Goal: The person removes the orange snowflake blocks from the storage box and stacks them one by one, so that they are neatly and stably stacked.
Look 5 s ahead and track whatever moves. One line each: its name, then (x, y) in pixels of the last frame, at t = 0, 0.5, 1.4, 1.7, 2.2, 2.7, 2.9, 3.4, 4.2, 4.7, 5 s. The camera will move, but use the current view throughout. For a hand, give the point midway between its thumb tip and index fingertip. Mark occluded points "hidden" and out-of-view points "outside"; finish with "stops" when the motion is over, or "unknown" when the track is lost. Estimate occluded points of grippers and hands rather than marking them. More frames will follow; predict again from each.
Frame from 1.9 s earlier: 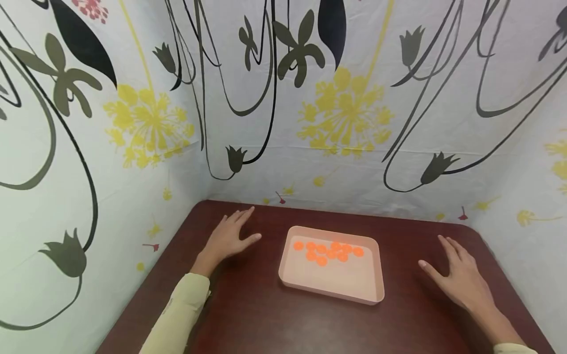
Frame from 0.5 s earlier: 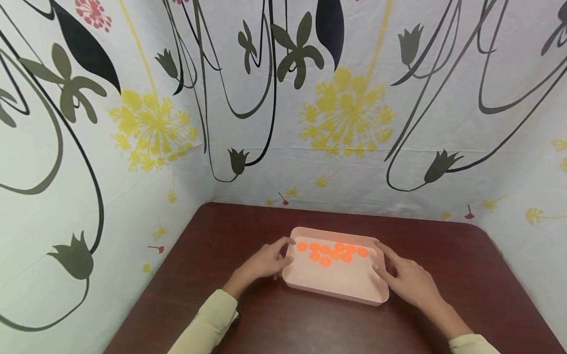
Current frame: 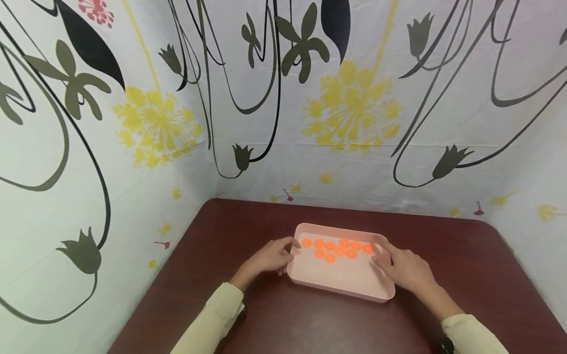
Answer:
orange snowflake block: (368, 249) (368, 249) (368, 249) (368, 247) (370, 248) (371, 245) (379, 239) (408, 242) (415, 249) stops
right hand: (377, 247) (376, 251) (374, 249) (374, 249) (374, 252) (376, 247) (383, 242) (413, 244) (421, 252) (406, 245) (392, 241)

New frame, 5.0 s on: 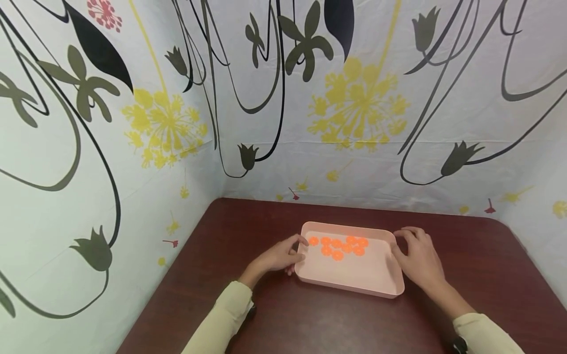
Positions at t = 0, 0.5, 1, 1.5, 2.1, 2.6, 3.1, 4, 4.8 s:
orange snowflake block: (359, 251) (359, 251) (359, 251) (359, 251) (356, 252) (358, 252) (383, 241) (424, 248) (424, 248)
right hand: (399, 240) (375, 244) (362, 249) (363, 253) (360, 255) (363, 254) (387, 245) (432, 250) (432, 251)

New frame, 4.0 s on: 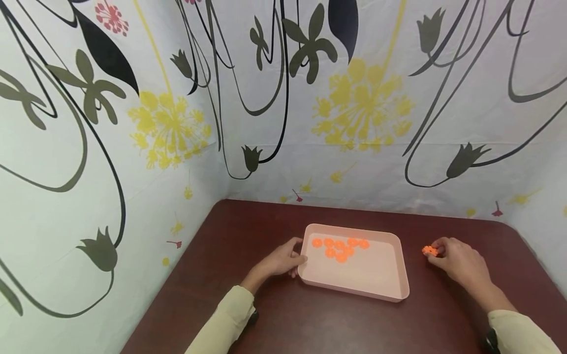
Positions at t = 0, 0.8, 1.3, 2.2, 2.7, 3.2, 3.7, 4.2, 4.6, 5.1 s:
right hand: (438, 254) (437, 255) (431, 251) (371, 236) (368, 243) stops

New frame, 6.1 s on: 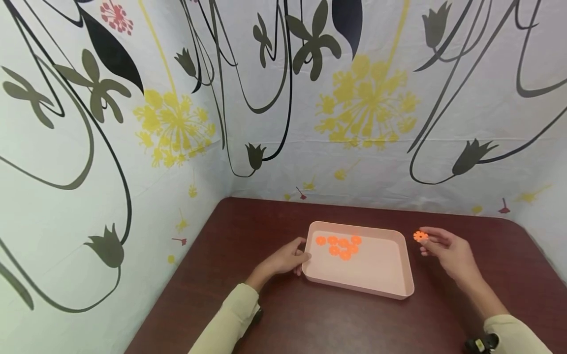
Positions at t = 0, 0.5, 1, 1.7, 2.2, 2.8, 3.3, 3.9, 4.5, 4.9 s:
orange snowflake block: (421, 236) (435, 247) stops
right hand: (426, 235) (444, 244) (443, 246) (443, 249) (444, 248) (443, 242) (413, 227) (367, 244) (359, 249) (357, 250)

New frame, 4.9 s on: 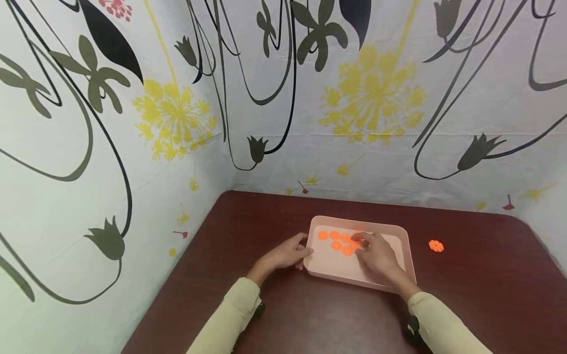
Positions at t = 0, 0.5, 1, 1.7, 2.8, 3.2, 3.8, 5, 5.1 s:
orange snowflake block: (354, 245) (357, 244) (358, 244) (362, 243) (427, 231) (437, 237) (436, 245) stops
right hand: (359, 245) (361, 246) (361, 245) (367, 242) (432, 228) (444, 237) (443, 244) stops

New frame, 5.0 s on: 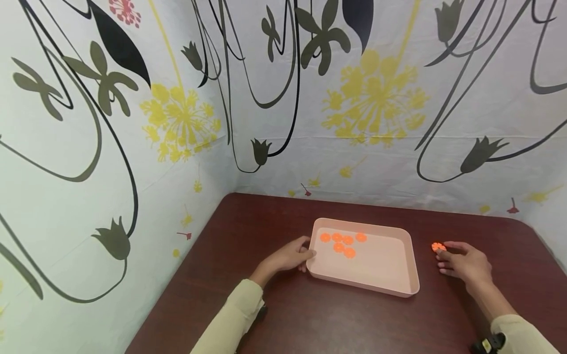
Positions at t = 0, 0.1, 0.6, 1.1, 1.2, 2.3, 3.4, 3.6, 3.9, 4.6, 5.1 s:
orange snowflake block: (350, 253) (350, 253) (350, 253) (350, 253) (350, 253) (350, 253) (349, 254) (348, 253) (350, 251) (366, 242) (391, 249)
right hand: (450, 248) (450, 246) (420, 233) (388, 230) (384, 232) (357, 254) (356, 255) (356, 253) (357, 252) (375, 242) (399, 248)

